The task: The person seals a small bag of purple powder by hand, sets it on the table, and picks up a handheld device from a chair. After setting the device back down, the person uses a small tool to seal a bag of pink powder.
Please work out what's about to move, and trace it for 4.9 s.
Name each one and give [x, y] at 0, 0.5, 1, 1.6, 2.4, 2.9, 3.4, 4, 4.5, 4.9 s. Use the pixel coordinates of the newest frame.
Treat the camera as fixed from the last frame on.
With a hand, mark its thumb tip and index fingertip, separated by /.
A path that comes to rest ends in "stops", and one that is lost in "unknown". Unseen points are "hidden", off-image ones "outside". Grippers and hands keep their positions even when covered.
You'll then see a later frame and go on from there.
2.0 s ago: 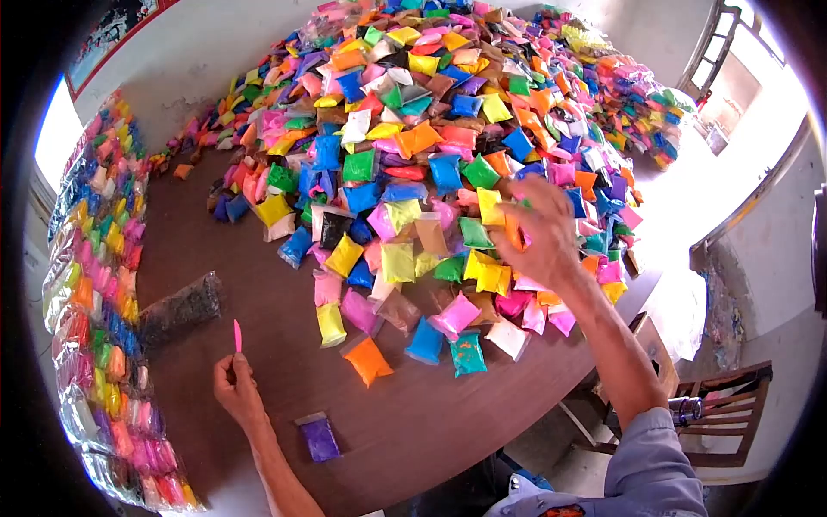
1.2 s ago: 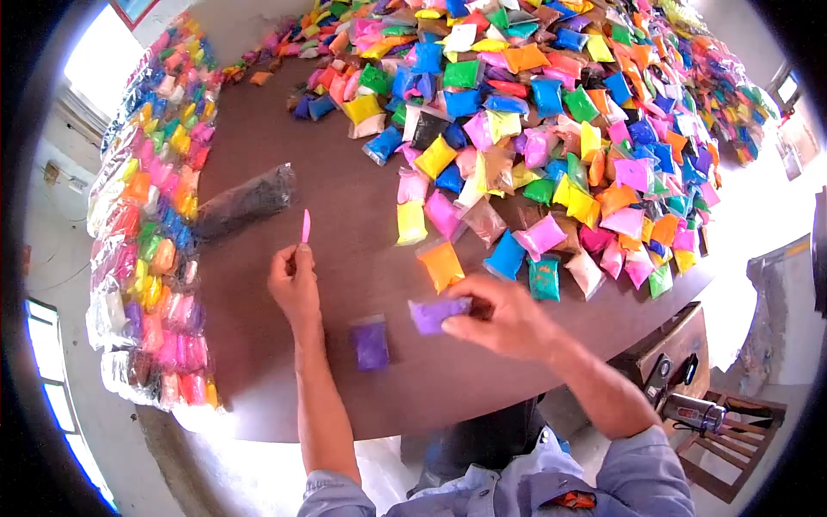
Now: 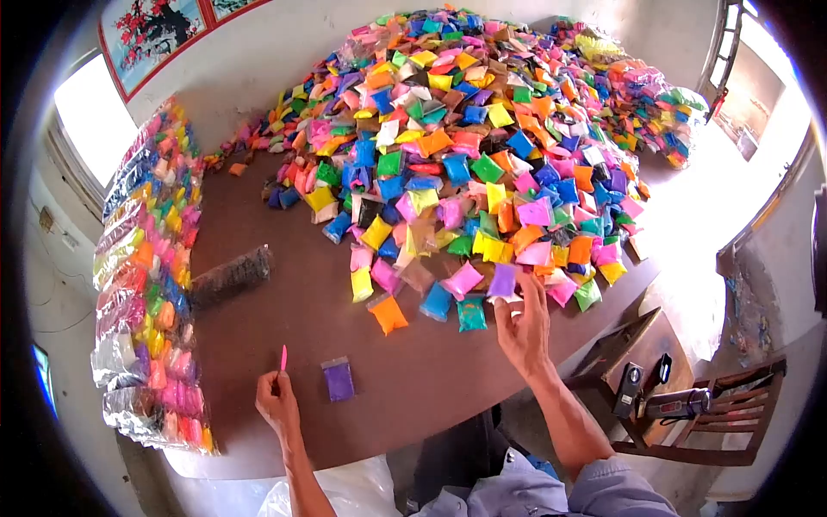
pink plastic tool: [283, 359] [331, 329] [458, 314] [472, 316] [490, 319] [456, 350] [461, 363] stops
purple powder bag: hidden hidden hidden hidden [434, 308] [433, 373] [436, 373] [404, 378] [363, 379] [363, 379]
left hand: [280, 373]/[280, 378] [325, 350]/[323, 351] [404, 210]/[385, 197] [423, 168]/[417, 166] [428, 302]/[424, 290] [420, 372]/[417, 361] [430, 380]/[416, 362] [407, 393]/[395, 386] [379, 418]/[360, 410] [367, 404]/[352, 389]
right hand: [499, 301]/[519, 272] [415, 336]/[411, 323] [458, 319]/[459, 315] [475, 337]/[474, 328] [483, 329]/[487, 324] [460, 355]/[452, 359] [445, 365]/[456, 371] [452, 362]/[450, 365] stops

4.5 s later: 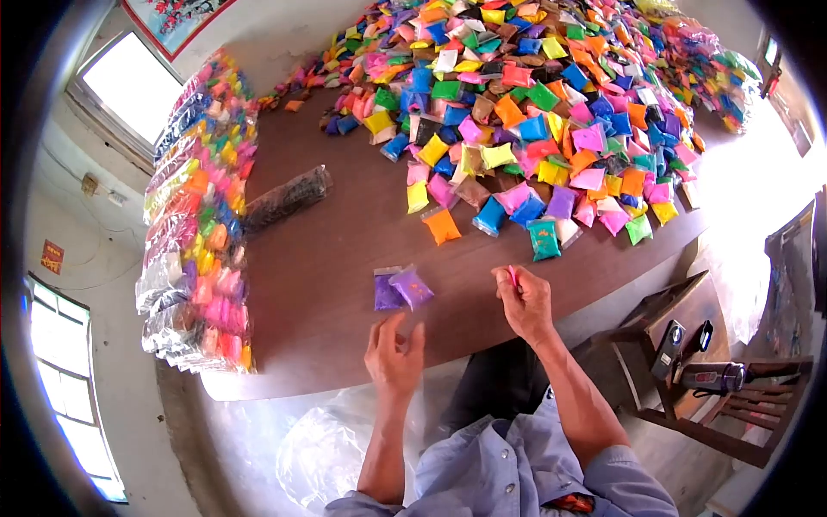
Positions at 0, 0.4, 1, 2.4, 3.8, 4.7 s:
pink plastic tool: [513, 277] [512, 276] [510, 278] [474, 282] [484, 274] [492, 280]
purple powder bag: [411, 287] [411, 287] [411, 287] [448, 270] [468, 262] [469, 265]
left hand: [421, 328]/[403, 317] [411, 312]/[398, 296] [429, 298]/[413, 277] [398, 294]/[379, 282] [397, 297]/[379, 286] [392, 279]/[373, 269]
right hand: [499, 273]/[497, 276] [498, 274]/[497, 278] [498, 274]/[504, 283] [458, 287]/[472, 276] [476, 279]/[490, 276] [477, 281]/[489, 277]

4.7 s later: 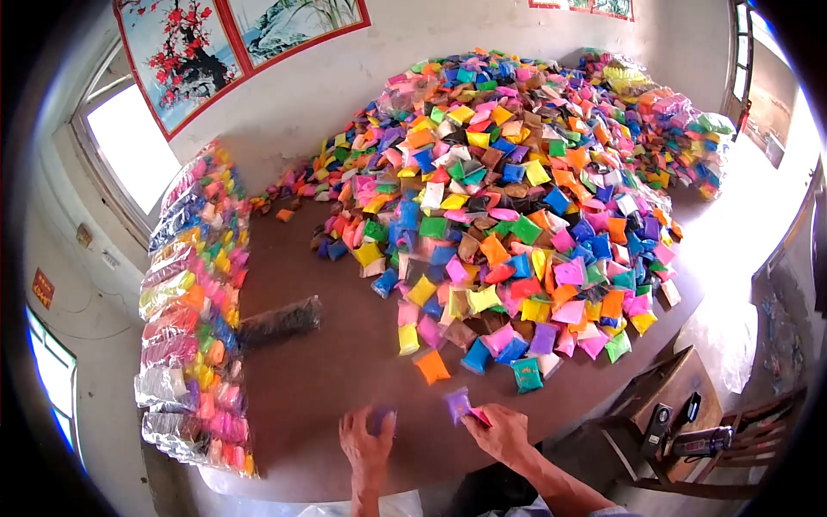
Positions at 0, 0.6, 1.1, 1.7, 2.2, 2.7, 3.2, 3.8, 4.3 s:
purple powder bag: [459, 406] [463, 397] [469, 396] [476, 393] [473, 397] stops
left hand: [388, 417]/[371, 408] [370, 212]/[359, 216] unknown

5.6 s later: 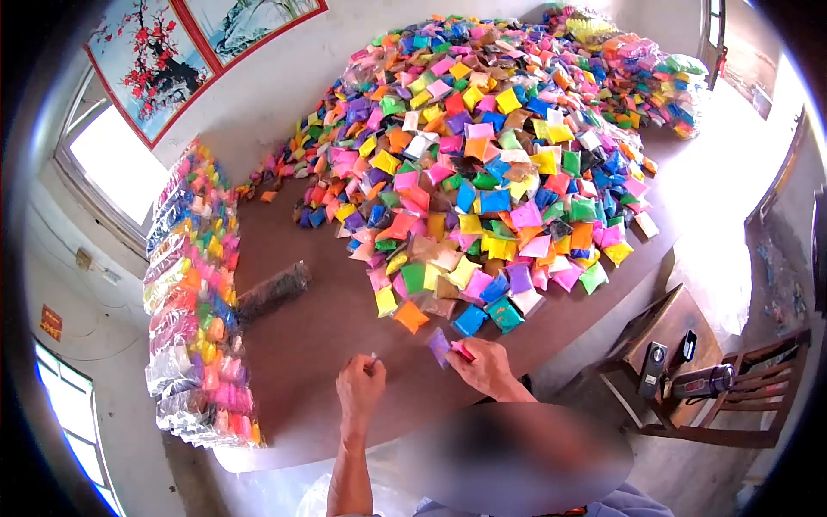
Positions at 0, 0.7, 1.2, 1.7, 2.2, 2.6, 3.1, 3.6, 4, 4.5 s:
pink plastic tool: [463, 352] [464, 355] [458, 346] [457, 362] [343, 362] [347, 366] [350, 366] [349, 368] [349, 373] [349, 376]
dark purple powder bag: [371, 363] [418, 355] [379, 275] hidden hidden hidden hidden hidden hidden hidden
purple powder bag: [439, 346] [434, 360] [395, 273] hidden hidden hidden hidden hidden hidden hidden
pink powder bag: [478, 283] [478, 283] [478, 283] [478, 283] [478, 283] [478, 283] [478, 283] [477, 285] [448, 342] [431, 365]
left hand: [378, 362]/[373, 361] [418, 354]/[415, 346] [356, 293]/[360, 286] [454, 380]/[450, 367] [349, 381]/[348, 382] [344, 383]/[342, 382] [343, 383]/[341, 380] [342, 382]/[339, 380] [361, 390]/[357, 389] [426, 373]/[423, 374]
right hand: [449, 354]/[459, 352] [445, 360]/[452, 355] [452, 352]/[465, 359] [459, 348]/[447, 352] [449, 358]/[453, 355] [457, 346]/[456, 337] [487, 316]/[492, 292] [482, 290]/[486, 274] [445, 351]/[449, 336] [438, 377]/[428, 362]

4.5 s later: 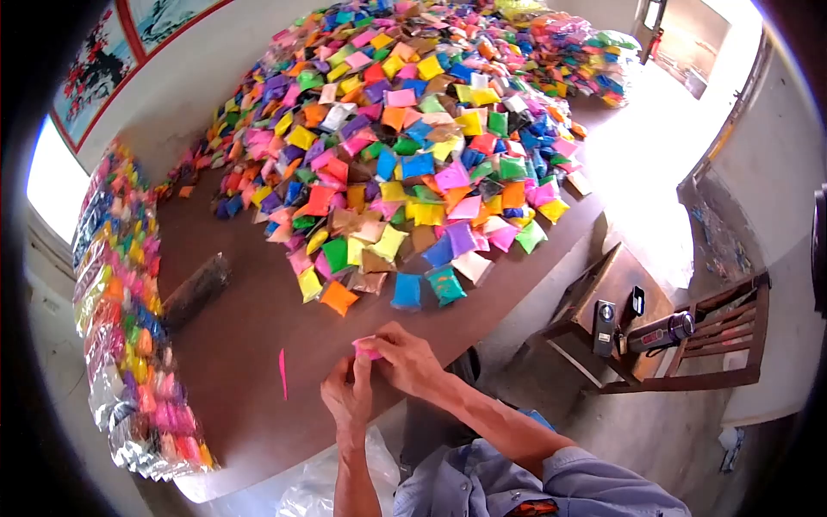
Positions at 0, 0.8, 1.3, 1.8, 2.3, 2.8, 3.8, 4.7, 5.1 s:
pink powder bag: [368, 348] [348, 337] [387, 297] [358, 344] [361, 348] [359, 360] [348, 351] stops
left hand: [364, 356]/[361, 359] [351, 355]/[348, 354] [352, 354]/[349, 351] [355, 357]/[357, 356] [352, 356]/[356, 361] [349, 358]/[349, 368] [341, 354]/[349, 363] stops
right hand: [378, 359]/[364, 343] [365, 349]/[366, 321] [391, 309]/[404, 283] [367, 353]/[369, 329] [364, 345]/[363, 341] [362, 355]/[364, 347] [355, 345]/[357, 344] [349, 348]/[354, 344] [351, 355]/[352, 343]

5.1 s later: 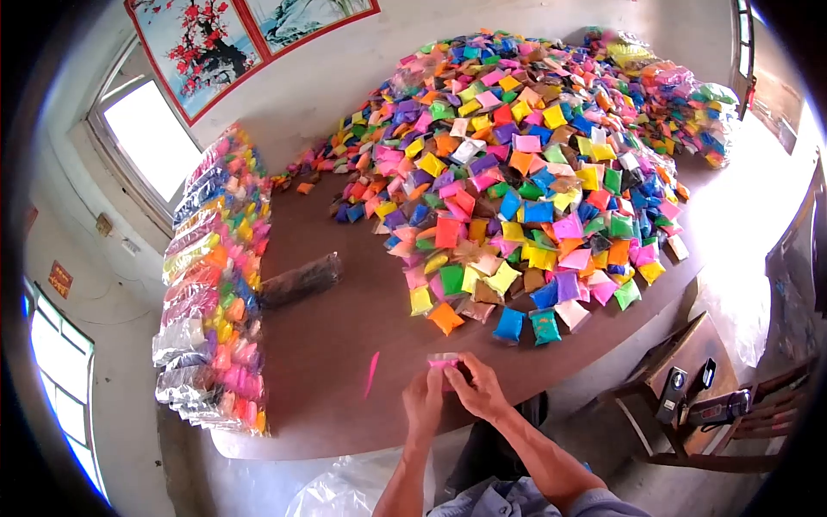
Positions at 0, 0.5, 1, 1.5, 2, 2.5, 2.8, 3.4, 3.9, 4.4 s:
right hand: [448, 370]/[450, 360] [451, 370]/[448, 363] [449, 366]/[446, 364] [444, 367]/[440, 368] [462, 361]/[457, 362] [450, 363]/[450, 358] [452, 361]/[454, 356] [447, 366]/[449, 358] stops

